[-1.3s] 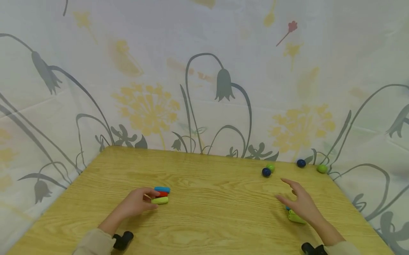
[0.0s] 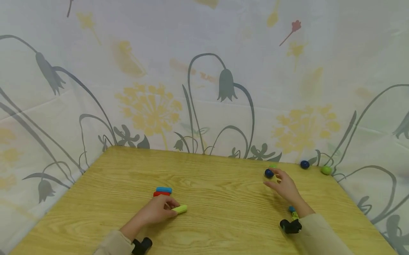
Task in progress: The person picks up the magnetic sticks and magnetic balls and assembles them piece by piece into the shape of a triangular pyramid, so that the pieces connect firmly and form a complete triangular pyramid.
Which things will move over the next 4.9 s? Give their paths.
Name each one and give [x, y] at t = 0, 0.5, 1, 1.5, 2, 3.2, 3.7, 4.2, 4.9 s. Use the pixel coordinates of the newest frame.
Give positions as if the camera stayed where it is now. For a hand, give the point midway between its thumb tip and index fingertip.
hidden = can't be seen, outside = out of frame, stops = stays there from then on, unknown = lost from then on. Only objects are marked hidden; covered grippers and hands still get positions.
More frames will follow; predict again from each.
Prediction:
yellow-green magnetic stick: [180, 210] [191, 215] [196, 214] [202, 214] [207, 215] [212, 221] [211, 224] [210, 227] [209, 229]
dark blue magnetic ball: [269, 174] [269, 173] [261, 183] [252, 190] [243, 199] [222, 212] [222, 212] [216, 211] [210, 212]
left hand: [181, 210] [192, 215] [197, 215] [203, 215] [207, 215] [213, 217] [225, 210] [220, 211] [214, 212]
right hand: [267, 173] [268, 172] [261, 182] [252, 190] [243, 197] [223, 212] [238, 208] [259, 209] [280, 212]

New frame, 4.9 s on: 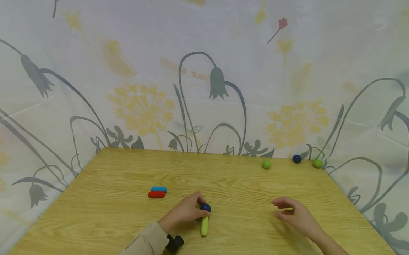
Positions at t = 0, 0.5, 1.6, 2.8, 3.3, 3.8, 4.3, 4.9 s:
yellow-green magnetic stick: hidden hidden [286, 216] [253, 212] [241, 212] [229, 212] [221, 212] [221, 212]
right hand: [273, 206] [286, 210] [286, 216] [253, 212] [241, 211] [230, 211] [222, 211] [234, 197]

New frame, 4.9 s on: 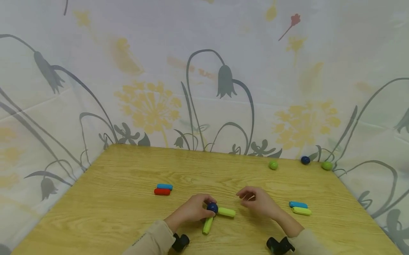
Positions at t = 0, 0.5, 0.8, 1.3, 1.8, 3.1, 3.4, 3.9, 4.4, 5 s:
green magnetic ball: [273, 165] [273, 165] [273, 165] [273, 165] [271, 169] [244, 202] [239, 206] [236, 212] stops
left hand: [217, 208] [217, 209] [218, 209] [218, 209] [218, 209] [213, 215] stops
right hand: [239, 197] [249, 185] [256, 176] [269, 164] [270, 168] [243, 201] [239, 205] [236, 212] [246, 208] [267, 205]

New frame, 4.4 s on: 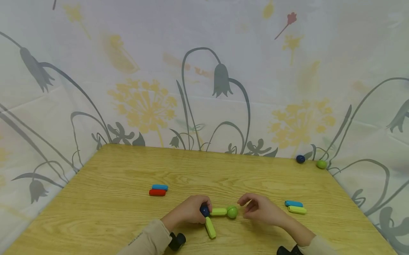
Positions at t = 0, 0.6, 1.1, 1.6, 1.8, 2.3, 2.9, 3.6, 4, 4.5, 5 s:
yellow-green magnetic stick: [298, 210] [298, 210] [298, 210] [298, 210] [297, 209] [291, 219] [264, 222] [240, 225] [233, 226] stops
right hand: [242, 208] [263, 205] [284, 210] [298, 211] [299, 211] [289, 218] [262, 220] [240, 223] [233, 222] [234, 221] [253, 208]

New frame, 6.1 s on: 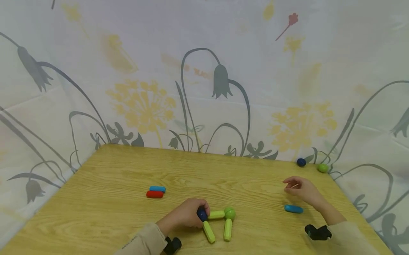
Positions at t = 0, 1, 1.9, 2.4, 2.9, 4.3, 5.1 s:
dark blue magnetic ball: [202, 214] [202, 214] [202, 214] [202, 214] [202, 214] [201, 215] [201, 225]
green magnetic ball: [230, 213] [230, 213] [230, 213] [230, 213] [230, 213] [225, 204] [217, 202]
yellow-green magnetic stick: [228, 229] [228, 229] [228, 229] [228, 229] [228, 229] [226, 216] [223, 215]
dark blue magnetic ball: [301, 162] hidden [284, 181] [257, 210] [231, 235] [228, 234] [231, 230]

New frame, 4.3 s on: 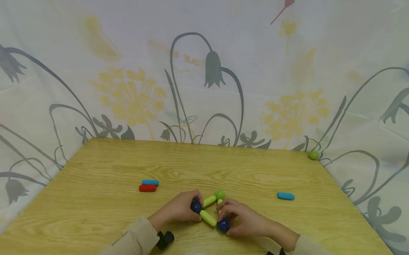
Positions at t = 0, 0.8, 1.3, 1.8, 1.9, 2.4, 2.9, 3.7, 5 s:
dark blue magnetic ball: [196, 207] [196, 217] stops
green magnetic ball: [220, 195] [211, 194] stops
light blue magnetic stick: [286, 196] [286, 196] [286, 196] [286, 196] [286, 196] [276, 203] [256, 203] [223, 189] [212, 192]
left hand: [204, 211] [201, 218] [201, 218] [201, 219] [201, 219] [201, 218] [201, 219] [201, 218] [155, 190]
right hand: [223, 226] [228, 219] [259, 201] [283, 196] [284, 196] [274, 202] [253, 201] [223, 190] [211, 193]

